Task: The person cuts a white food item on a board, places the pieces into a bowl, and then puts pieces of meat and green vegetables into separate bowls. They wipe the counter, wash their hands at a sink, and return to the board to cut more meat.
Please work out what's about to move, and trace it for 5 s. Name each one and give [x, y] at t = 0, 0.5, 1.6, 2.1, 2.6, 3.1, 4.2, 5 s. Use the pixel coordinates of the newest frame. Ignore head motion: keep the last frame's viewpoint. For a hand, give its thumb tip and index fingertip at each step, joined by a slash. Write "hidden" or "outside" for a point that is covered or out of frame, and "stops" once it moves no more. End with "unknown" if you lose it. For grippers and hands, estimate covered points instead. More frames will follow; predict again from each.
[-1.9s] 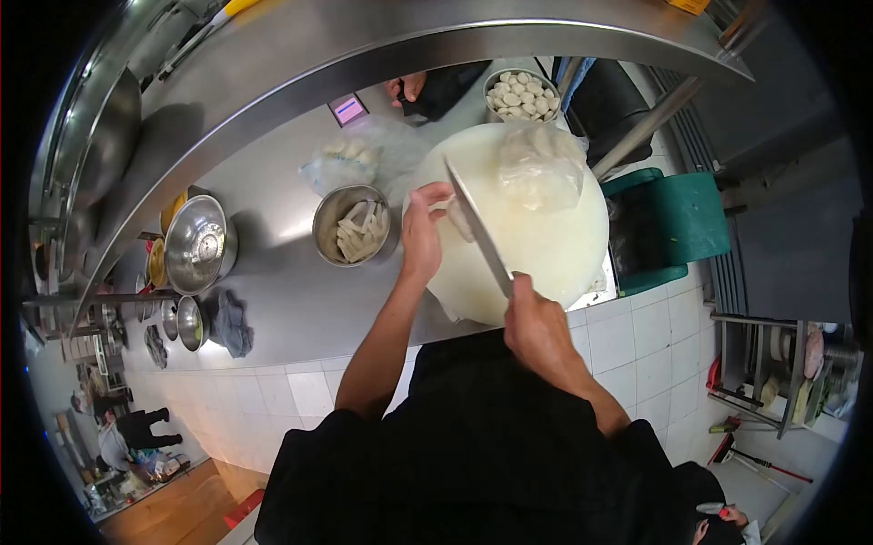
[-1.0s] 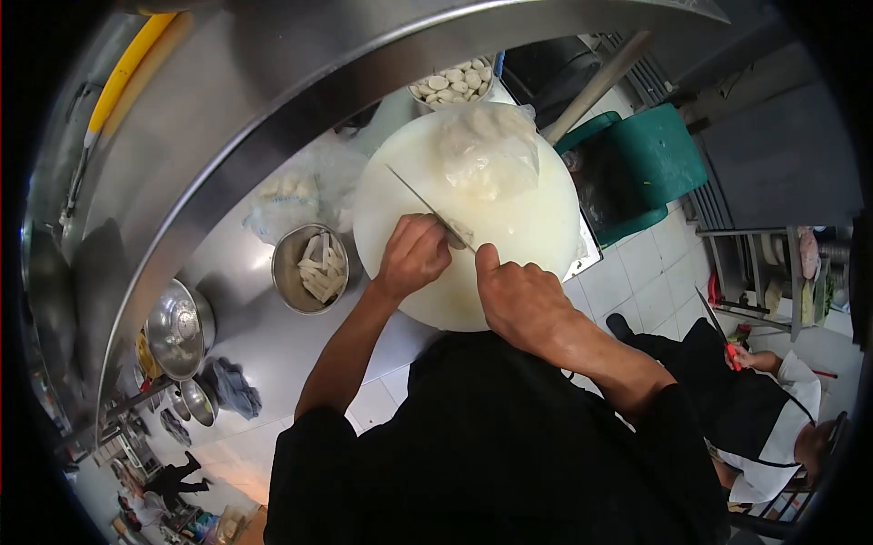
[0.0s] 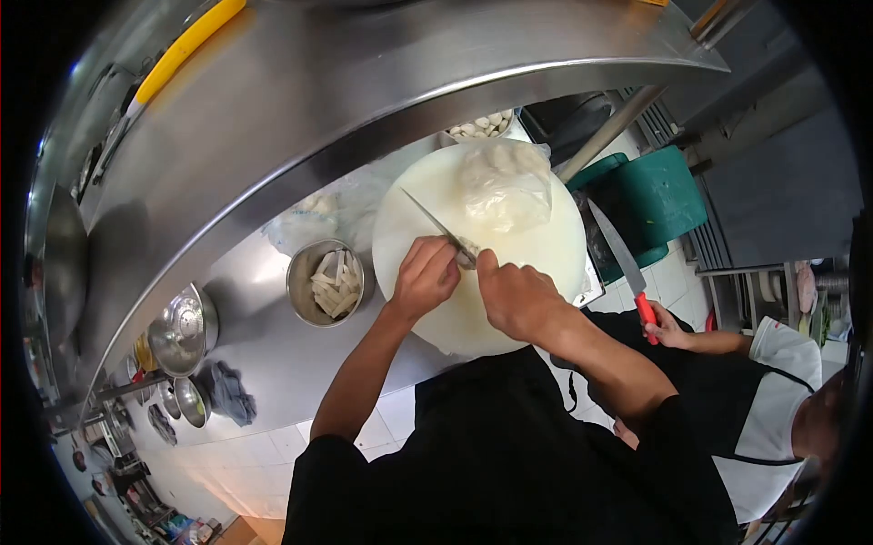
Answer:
dark-handled chef's knife: [453, 240] [480, 253] [615, 382] [624, 366] [629, 378] [636, 381] [634, 288] hidden
red-handled chef's knife: [628, 266] [628, 266] [628, 266] [628, 266] [615, 233] [617, 236] [687, 235] [628, 260]
round white food cake: [467, 255] [457, 260] hidden [437, 251] stops
left hand: [450, 259]/[454, 249] [445, 274]/[446, 264] [483, 259]/[493, 228] [602, 260]/[608, 229] [625, 245]/[605, 193] [618, 245]/[627, 220] [697, 239]/[709, 214] [625, 345]/[644, 348]
right hand: [495, 287]/[497, 278] [506, 271]/[509, 254] [632, 432]/[623, 397] [634, 391]/[634, 380] [636, 406]/[637, 392] [642, 410]/[644, 393] [657, 305]/[646, 289] [645, 309]/[637, 314]

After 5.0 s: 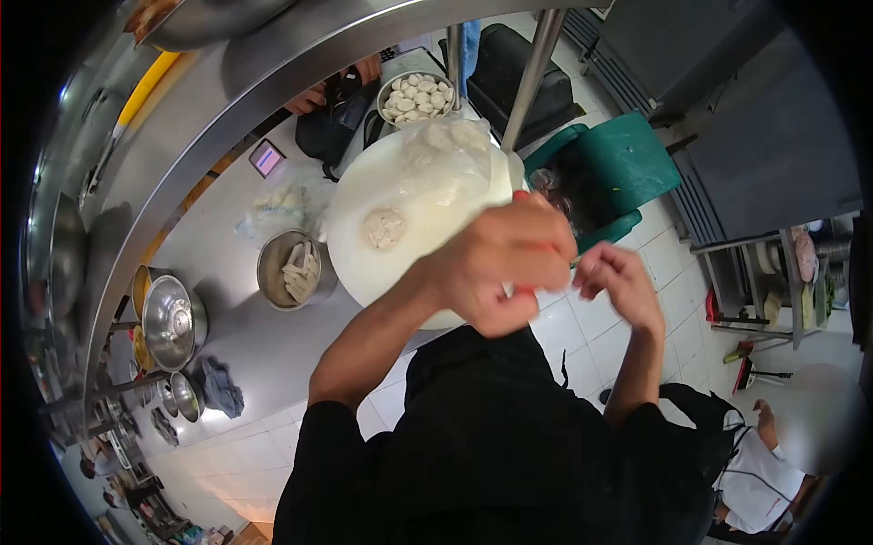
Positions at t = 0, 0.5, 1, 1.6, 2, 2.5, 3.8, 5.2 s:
red-handled chef's knife: [518, 193] [520, 214] [507, 217] [517, 230] [451, 264] [436, 247] [416, 268] [395, 258]
round white food cake: [383, 229] [383, 229] [383, 229] [378, 235] [377, 263] [399, 264] [385, 246] [367, 252]
left hand: [524, 285]/[543, 285] [537, 357]/[534, 355] [422, 315]/[422, 303] [400, 250]/[372, 214] [384, 286]/[363, 256] [396, 280]/[399, 268] [392, 276]/[393, 267] [387, 276]/[388, 270]
right hand: [588, 264]/[582, 270] [557, 283]/[517, 290] [517, 291]/[515, 273] [532, 296]/[533, 277] [481, 297]/[486, 290] [472, 284]/[481, 278] [468, 312]/[467, 304] [446, 296]/[446, 286]

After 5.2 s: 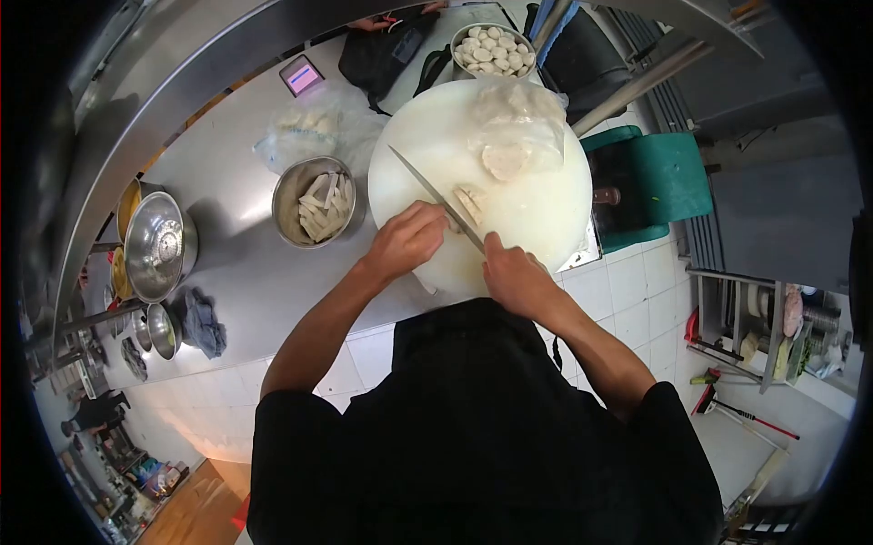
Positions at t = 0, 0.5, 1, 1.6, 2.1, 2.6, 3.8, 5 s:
red-handled chef's knife: [453, 214] [584, 211] [616, 233] [494, 245] [516, 232] [511, 225] [463, 227] [455, 238]
round white food cake: [465, 207] [504, 199] stops
round white food cake: [505, 159] [505, 159] [515, 169] [418, 223] [441, 231] [449, 225] [461, 210] [459, 212]
left hand: [437, 231]/[441, 225] [457, 211]/[465, 198] [509, 180]/[510, 152] [414, 260]/[421, 237] [434, 257]/[436, 222] [435, 252]/[440, 228] [432, 236]/[442, 226] [425, 238]/[433, 231]
right hand: [498, 266]/[500, 255] [583, 265]/[594, 264] [606, 274]/[607, 271] [517, 288]/[527, 282] [539, 275]/[547, 267] [533, 270]/[542, 263] [509, 283]/[510, 271] [504, 296]/[506, 288]

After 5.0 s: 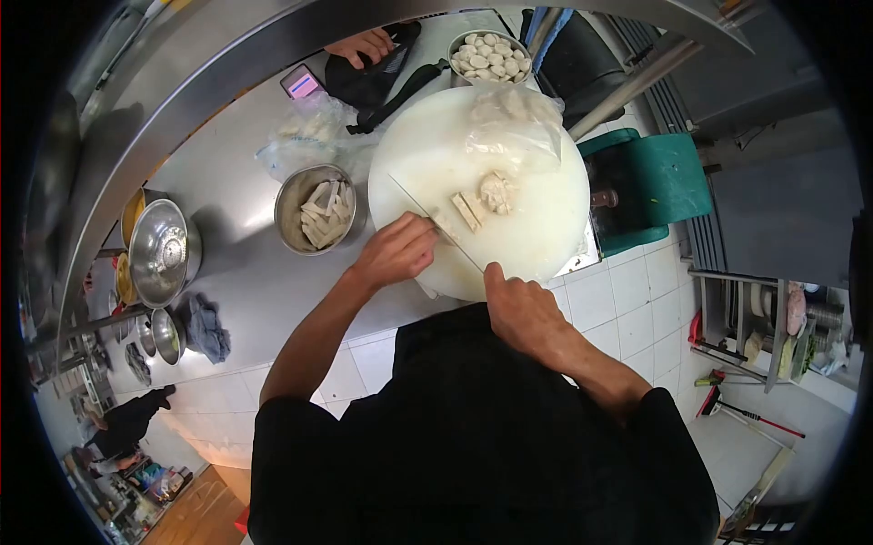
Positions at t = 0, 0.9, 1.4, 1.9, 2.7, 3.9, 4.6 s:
red-handled chef's knife: [453, 243] [599, 233] [585, 276] [601, 251] [523, 232] [490, 195] [470, 194]
round white food cake: [496, 192] [506, 191] [510, 190] hidden hidden [325, 211] hidden
round white food cake: [457, 217] [464, 229] hidden hidden [469, 228] [327, 214] hidden
left hand: [424, 243]/[431, 236] [471, 241]/[518, 212] [483, 244]/[502, 193] [456, 252]/[483, 213] [479, 232]/[473, 206] [300, 346]/[285, 335] [323, 438]/[317, 433]
right hand: [502, 299]/[504, 291] [595, 284]/[597, 280] [597, 330]/[594, 316] [630, 269]/[639, 279] [549, 232]/[570, 230] [553, 209]/[551, 191] [529, 207]/[533, 189]

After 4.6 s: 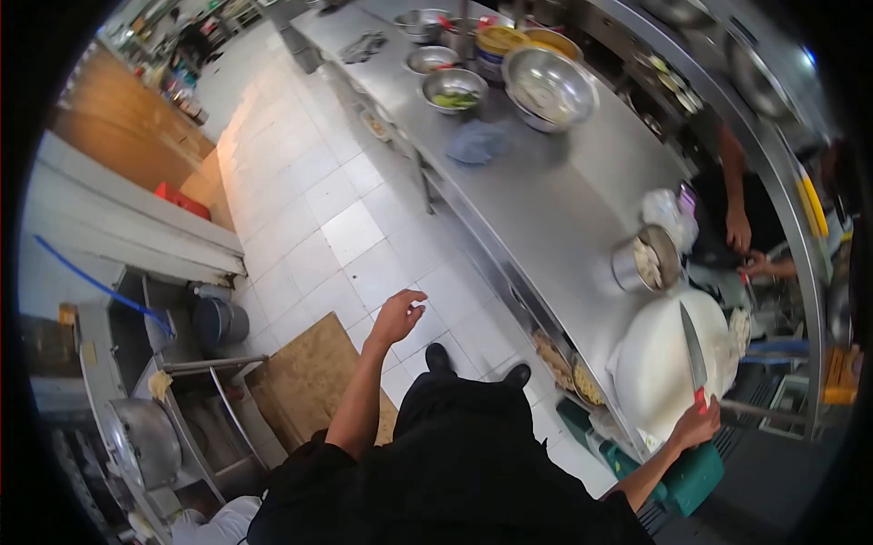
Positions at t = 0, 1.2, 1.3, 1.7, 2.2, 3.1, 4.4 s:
small steel bowl: hidden outside outside outside outside outside [338, 138]
left hand: [421, 307]/[424, 298] [321, 261]/[327, 268] [306, 241]/[312, 247] [230, 112]/[230, 113] [258, 146]/[262, 151] [226, 108]/[227, 108] [330, 139]/[333, 137]
right hand: [705, 401]/[715, 397] [262, 60]/[266, 59] [254, 76]/[259, 76] [275, 33]/[280, 35] outside outside [368, 128]/[372, 124]

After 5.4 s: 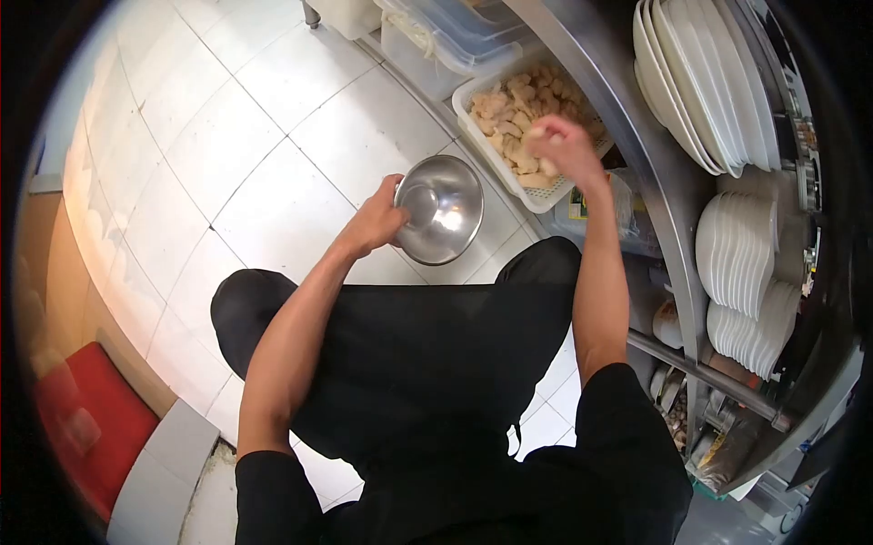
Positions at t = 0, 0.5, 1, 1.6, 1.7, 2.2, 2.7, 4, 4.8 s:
small steel bowl: [436, 210] [448, 216] [434, 219] [427, 219] [423, 221] [417, 208] [428, 213] [442, 219] hidden
handful of pale meat pieces: [540, 147] [437, 226] [428, 222] [431, 218] [428, 218] [426, 208] [428, 212] [433, 207] outside
pale meat piece: hidden hidden [530, 155] [422, 232] [418, 234] [416, 224] [417, 227] [424, 223] hidden
left hand: [404, 214]/[403, 183] [413, 218]/[422, 187] [405, 220]/[415, 188] [403, 221]/[412, 190] [400, 222]/[410, 191] [398, 215]/[404, 183] [402, 216]/[406, 184] [406, 212]/[410, 177] outside
right hand: [532, 147]/[529, 131] [527, 156]/[514, 142] [535, 157]/[530, 146] [529, 114]/[530, 111] [523, 124]/[525, 119] [540, 142]/[520, 124] [558, 161]/[556, 140] [555, 123]/[533, 110] [618, 465]/[612, 421]

